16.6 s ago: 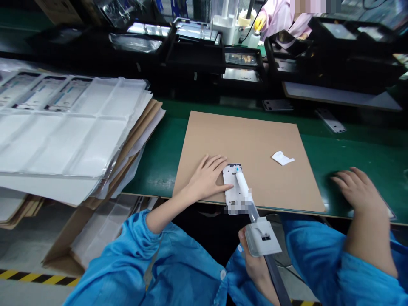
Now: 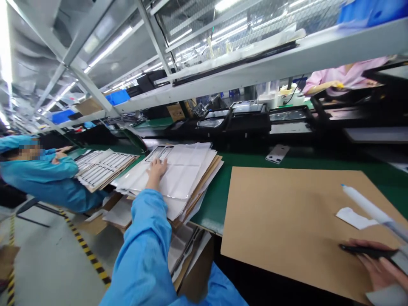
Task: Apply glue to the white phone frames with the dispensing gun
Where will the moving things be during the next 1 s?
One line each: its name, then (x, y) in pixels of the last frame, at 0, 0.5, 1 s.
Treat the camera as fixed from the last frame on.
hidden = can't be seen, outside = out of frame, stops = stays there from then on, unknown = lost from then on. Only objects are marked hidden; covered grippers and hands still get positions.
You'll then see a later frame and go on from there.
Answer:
white phone frame: (155, 155) (171, 151) (192, 146)

